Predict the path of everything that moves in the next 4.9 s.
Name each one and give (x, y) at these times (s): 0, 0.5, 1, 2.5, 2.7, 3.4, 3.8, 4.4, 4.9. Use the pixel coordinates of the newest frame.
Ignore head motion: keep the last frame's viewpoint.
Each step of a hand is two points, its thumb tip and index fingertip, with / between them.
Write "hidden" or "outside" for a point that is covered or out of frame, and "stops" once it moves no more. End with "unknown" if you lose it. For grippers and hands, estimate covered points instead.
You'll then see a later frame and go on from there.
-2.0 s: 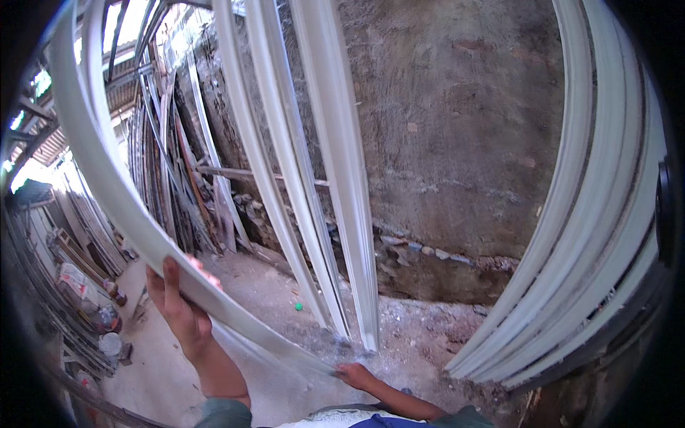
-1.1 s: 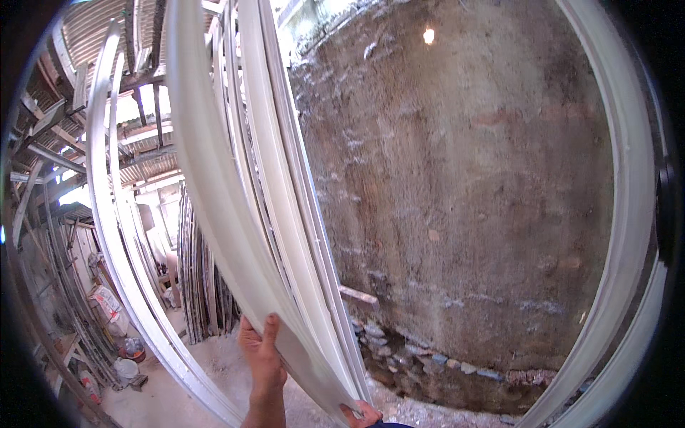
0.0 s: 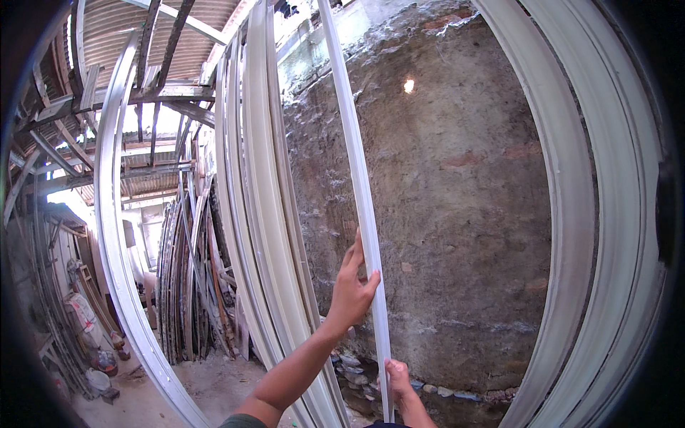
long white plaster molding: (363, 203) (347, 201) (349, 201) hidden hidden hidden hidden hidden hidden
left hand: (376, 271)/(358, 229) (361, 221)/(342, 174) (377, 262)/(360, 214) unknown
right hand: (385, 359)/(378, 368) (369, 331)/(367, 348) (368, 368)/(370, 374) outside outside unknown

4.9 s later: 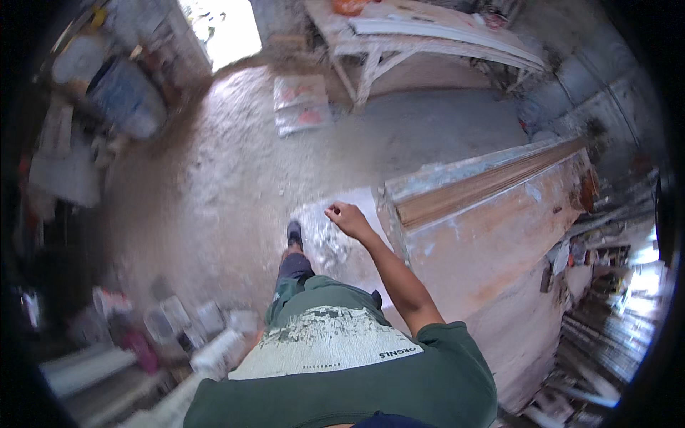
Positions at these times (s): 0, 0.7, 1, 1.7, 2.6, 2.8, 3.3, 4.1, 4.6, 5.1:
wide brush with red-tipped handle: hidden hidden hidden hidden (572, 178) (572, 178) (566, 182) (582, 158) (584, 151) (583, 146)
left hand: (269, 325)/(271, 327) (274, 95)/(278, 97) (349, 61)/(350, 65) (445, 27)/(445, 30) (466, 77)/(463, 78) (485, 87)/(482, 88) (551, 112)/(549, 113) (600, 98)/(599, 103) (599, 95)/(598, 100) (584, 162)/(584, 167)
right hand: (329, 212)/(334, 213) (413, 136)/(413, 149) (437, 103)/(440, 108) (393, 167)/(394, 166) (541, 143)/(539, 145) (565, 155)/(564, 157) (564, 185)/(567, 190) (582, 160)/(581, 162) (583, 152)/(582, 154) (581, 148)/(579, 149)

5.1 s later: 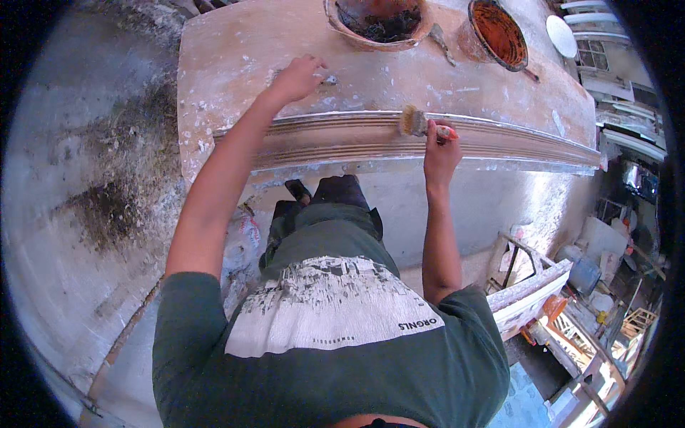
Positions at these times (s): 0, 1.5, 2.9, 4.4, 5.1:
wide brush with red-tipped handle: (425, 125) (342, 143) (207, 172) (480, 127) (465, 168)
metal putty knife: (322, 78) (333, 97) (164, 175) (373, 122) (500, 123)
left hand: (321, 80)/(323, 66) (320, 104)/(329, 93) (165, 189)/(164, 180) (383, 130)/(381, 121) (506, 130)/(500, 123)
right hand: (428, 122)/(432, 123) (360, 147)/(361, 143) (226, 173)/(221, 171) (496, 129)/(489, 128) (482, 176)/(479, 172)

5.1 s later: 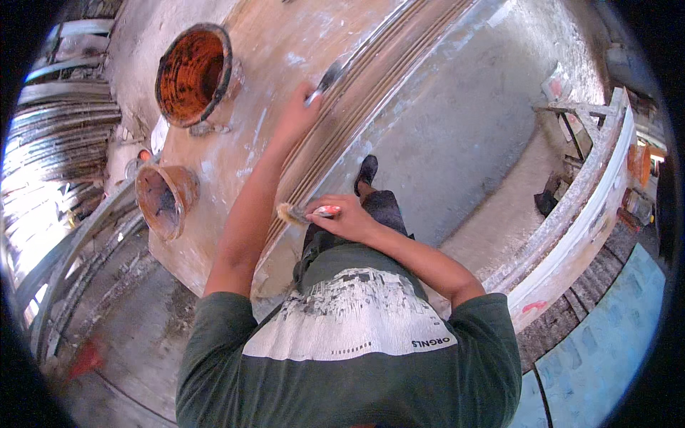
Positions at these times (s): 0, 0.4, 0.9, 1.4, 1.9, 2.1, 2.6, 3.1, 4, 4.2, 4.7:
wide brush with red-tipped handle: (305, 214) (409, 59) (368, 35) (396, 95) (407, 82) outside (455, 9) (408, 24) outside (457, 14) outside
metal putty knife: (324, 83) (365, 15) (298, 115) (357, 72) (382, 35) (394, 12) (392, 29) outside (343, 43) (397, 11) outside
left hand: (323, 94)/(316, 92) (361, 25)/(353, 27) (301, 127)/(299, 130) (357, 80)/(350, 82) (384, 43)/(375, 42) (392, 23)/(384, 20) (385, 40)/(386, 30) outside (350, 54)/(342, 51) (400, 21)/(393, 19) outside
right hand: (317, 212)/(316, 206) (401, 80)/(400, 72) (374, 41)/(375, 39) (418, 78)/(414, 75) (430, 75)/(426, 67) (489, 3)/outside (469, 11)/(465, 9) (429, 24)/(427, 25) outside (481, 7)/(473, 3) outside

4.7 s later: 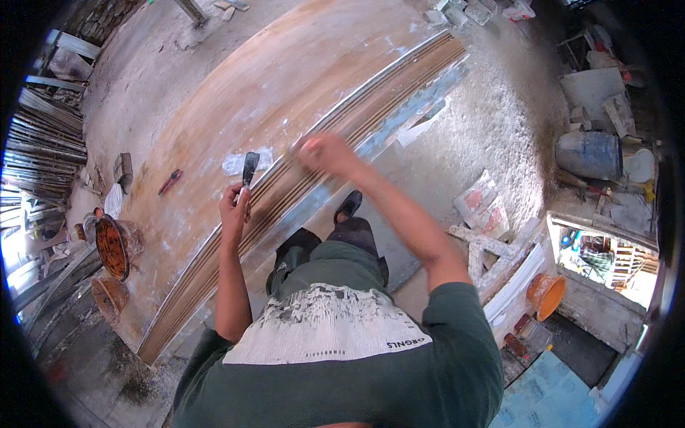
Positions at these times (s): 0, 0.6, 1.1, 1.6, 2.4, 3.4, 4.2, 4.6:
wide brush with red-tipped handle: (300, 152) (353, 135) (414, 55) (457, 61) (474, 45) (175, 305) (129, 352) (141, 347)
metal putty knife: (247, 175) (298, 132) (350, 102) (383, 83) (399, 92) (230, 315) (187, 348) (172, 355)
left hand: (248, 190)/(248, 187) (296, 146)/(294, 144) (350, 112)/(345, 110) (385, 90)/(378, 88) (405, 103)/(396, 101) (239, 318)/(238, 314) (191, 353)/(191, 352) (175, 360)/(176, 357)
right hand: (317, 139)/(317, 136) (367, 139)/(366, 136) (415, 63)/(413, 63) (453, 79)/(450, 76) (475, 31)/(478, 33) (179, 292)/(175, 290) (130, 346)/(131, 343) (152, 338)/(149, 338)

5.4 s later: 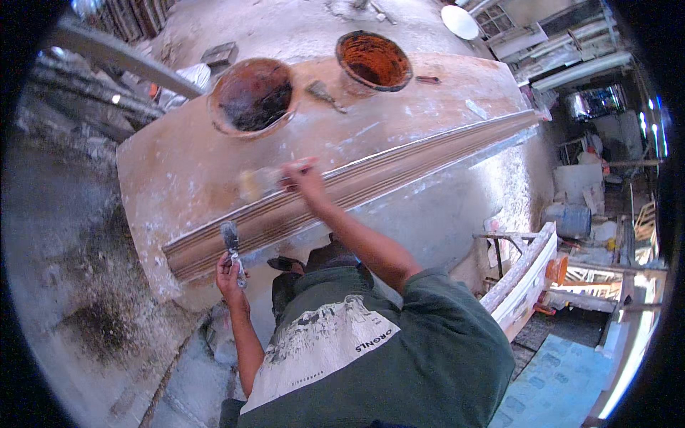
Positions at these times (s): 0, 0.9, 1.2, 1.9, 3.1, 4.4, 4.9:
wide brush with red-tipped handle: (270, 180) (403, 107) stops
metal putty knife: (232, 250) (340, 122) (335, 118) hidden hidden (340, 132) (340, 132)
narrow brush with yellowish bristles: hidden hidden (527, 311) (527, 311) (548, 300) (571, 202) (539, 145)
left hand: (235, 262)/(229, 253) (302, 136)/(300, 124) (303, 128)/(293, 118) (388, 126)/(380, 113) (542, 196)/(540, 197) (537, 190)/(534, 187) (481, 155)/(475, 153)
right hand: (286, 167)/(283, 169) (432, 135)/(429, 135) (474, 243)/(472, 242) (497, 306)/(497, 306) (542, 303)/(541, 306) (567, 202)/(563, 201) (523, 152)/(519, 149)

